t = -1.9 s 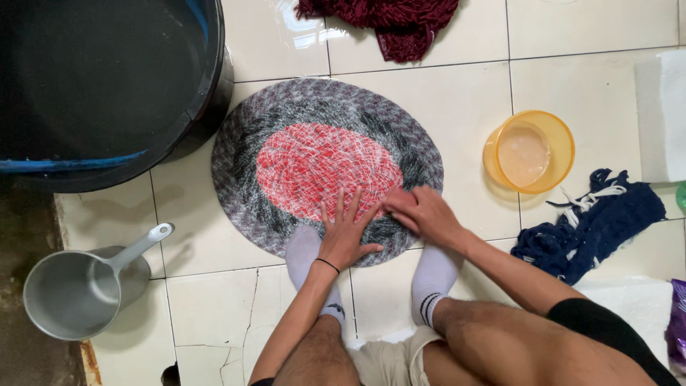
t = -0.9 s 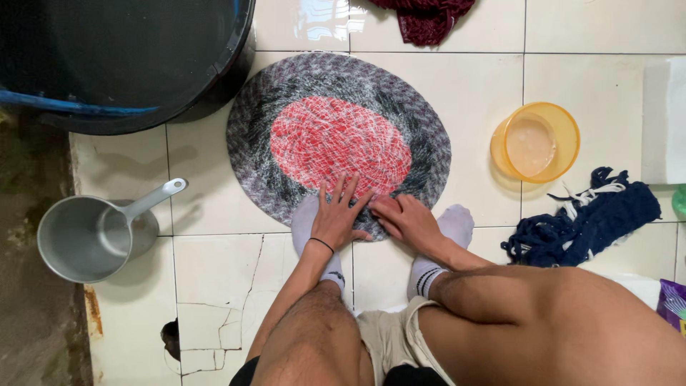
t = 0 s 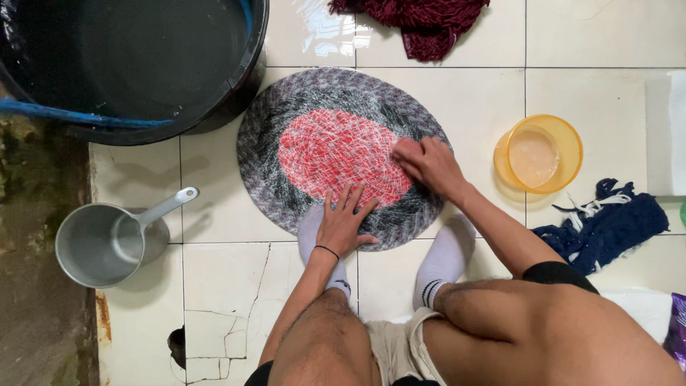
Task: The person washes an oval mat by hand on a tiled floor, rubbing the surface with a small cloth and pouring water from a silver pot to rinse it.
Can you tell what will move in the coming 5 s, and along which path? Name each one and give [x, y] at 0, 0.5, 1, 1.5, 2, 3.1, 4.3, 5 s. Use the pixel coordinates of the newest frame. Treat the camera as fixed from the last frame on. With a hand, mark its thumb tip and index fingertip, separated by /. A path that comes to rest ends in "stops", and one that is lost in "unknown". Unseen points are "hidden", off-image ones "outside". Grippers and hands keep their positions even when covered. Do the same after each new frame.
small reddish scrub brush: [408, 151] [421, 176] [419, 187] [410, 205] [410, 205] [406, 212] [422, 157] [419, 169]
right hand: [402, 169]/[390, 153] [410, 187]/[407, 165] [410, 209]/[399, 192] [404, 222]/[392, 204] [402, 220]/[393, 201] [399, 229]/[391, 211] [411, 171]/[407, 154] [410, 188]/[401, 170]

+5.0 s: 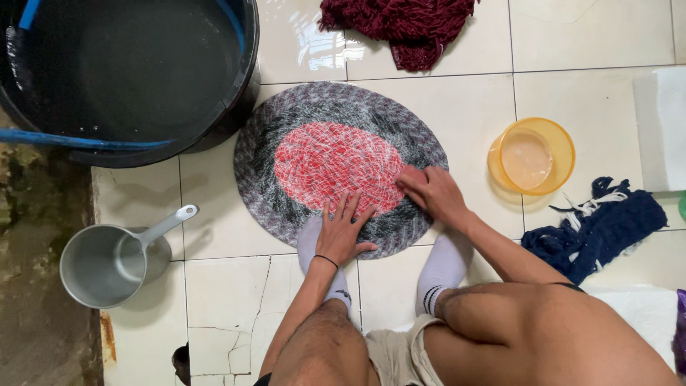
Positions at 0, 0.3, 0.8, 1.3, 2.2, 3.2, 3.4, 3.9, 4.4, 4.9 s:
small reddish scrub brush: [413, 177] [419, 167] [407, 192] [415, 176] [412, 171] [412, 157] [414, 188] [426, 169] [415, 191] [404, 212]
right hand: [405, 196]/[395, 179] [408, 177]/[408, 157] [405, 206]/[391, 192] [404, 186]/[403, 165] [402, 181]/[399, 163] [401, 170]/[399, 150] [405, 199]/[403, 180] [412, 179]/[411, 161] [409, 209]/[398, 195] [399, 225]/[393, 208]

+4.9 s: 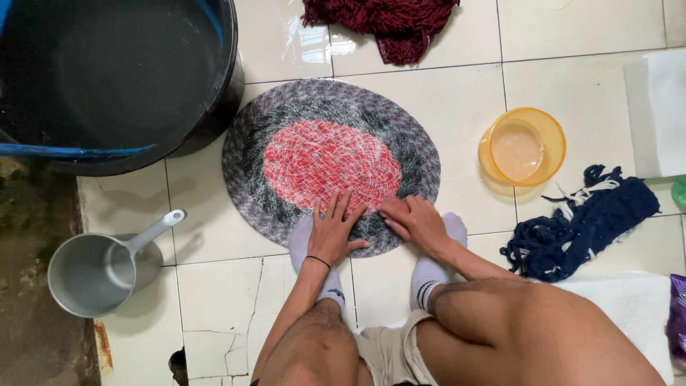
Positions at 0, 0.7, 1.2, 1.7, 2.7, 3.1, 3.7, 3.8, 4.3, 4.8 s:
oval gray mat with red center: [331, 167] [331, 167] [332, 167] [338, 156] stops
small reddish scrub brush: [394, 208] [409, 146] [422, 164] [394, 202] [418, 156] [405, 200] [415, 180] [412, 194] [516, 147] [506, 164]
left hand: [369, 246]/[365, 203] [370, 247]/[365, 203] [372, 254]/[369, 196] [346, 242]/[363, 193] [381, 244]/[361, 188] [380, 243]/[361, 188] [382, 245]/[362, 189] [382, 245]/[362, 190] [382, 246]/[363, 192] [379, 253]/[366, 197]
right hand: [390, 221]/[383, 204] [396, 158]/[394, 138] [407, 172]/[411, 151] [390, 215]/[379, 199] [409, 169]/[404, 150] [399, 215]/[391, 198] [404, 192]/[401, 173] [404, 209]/[399, 190] [501, 154]/[527, 136] [495, 161]/[518, 141]

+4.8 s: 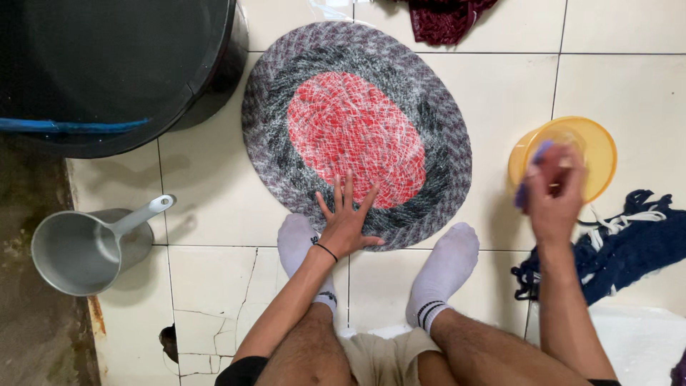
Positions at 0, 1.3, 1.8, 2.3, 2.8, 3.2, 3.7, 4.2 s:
small reddish scrub brush: [544, 172] [453, 161] [438, 184] [408, 221] [438, 178] [444, 173] [414, 209] [406, 206]
right hand: [532, 167]/[565, 146] [434, 172]/[442, 145] [427, 198]/[424, 174] [396, 233]/[392, 211] [424, 189]/[431, 164] [434, 189]/[428, 164] [406, 227]/[398, 203] [400, 213]/[405, 188]

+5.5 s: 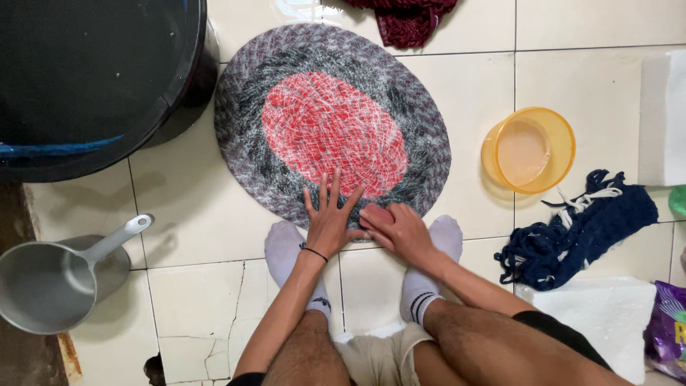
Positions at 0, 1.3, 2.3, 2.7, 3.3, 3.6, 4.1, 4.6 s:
small reddish scrub brush: [378, 218] [399, 195] [411, 176] [398, 194] [381, 211] [406, 171] [378, 212] [401, 176]
left hand: [369, 238]/[363, 185] [370, 239]/[363, 185] [371, 238]/[364, 185] [370, 238]/[364, 185] [370, 231]/[363, 188] [361, 213]/[362, 189] stops
right hand: [372, 232]/[364, 209] [393, 210]/[387, 185] [396, 189]/[401, 162] [392, 212]/[383, 185] [373, 220]/[369, 197] [398, 190]/[391, 165] [368, 230]/[363, 206] [387, 186]/[391, 164]

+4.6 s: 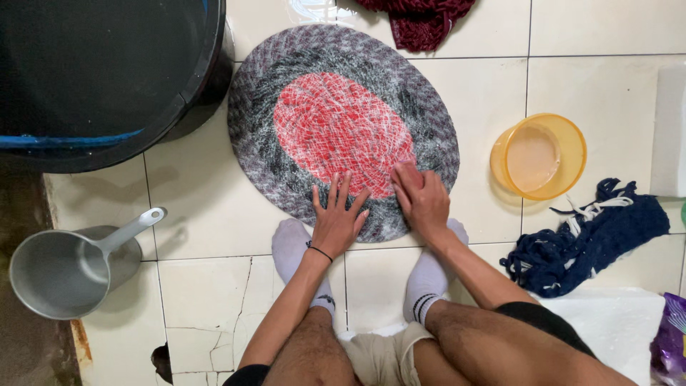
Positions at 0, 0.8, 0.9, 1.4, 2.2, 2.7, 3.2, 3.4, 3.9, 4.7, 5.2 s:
small reddish scrub brush: [408, 177] [400, 186] [387, 203] [417, 165] [399, 195] [420, 176] [403, 205] [418, 188] [416, 185] [432, 148] [437, 148]
left hand: [367, 213]/[367, 190] [366, 212]/[367, 188] [365, 211]/[367, 187] [366, 212]/[367, 187] [364, 211]/[366, 189] [362, 210]/[366, 188] [363, 208]/[365, 186] [371, 220]/[365, 186] [374, 223]/[367, 187] stops
right hand: [394, 187]/[398, 164] [384, 197]/[384, 176] [379, 215]/[375, 194] [399, 174]/[403, 151] [385, 205]/[389, 186] [410, 197]/[402, 175] [395, 216]/[392, 195] [409, 204]/[404, 181] [403, 198]/[404, 177] [416, 160]/[421, 135] [423, 160]/[425, 136]

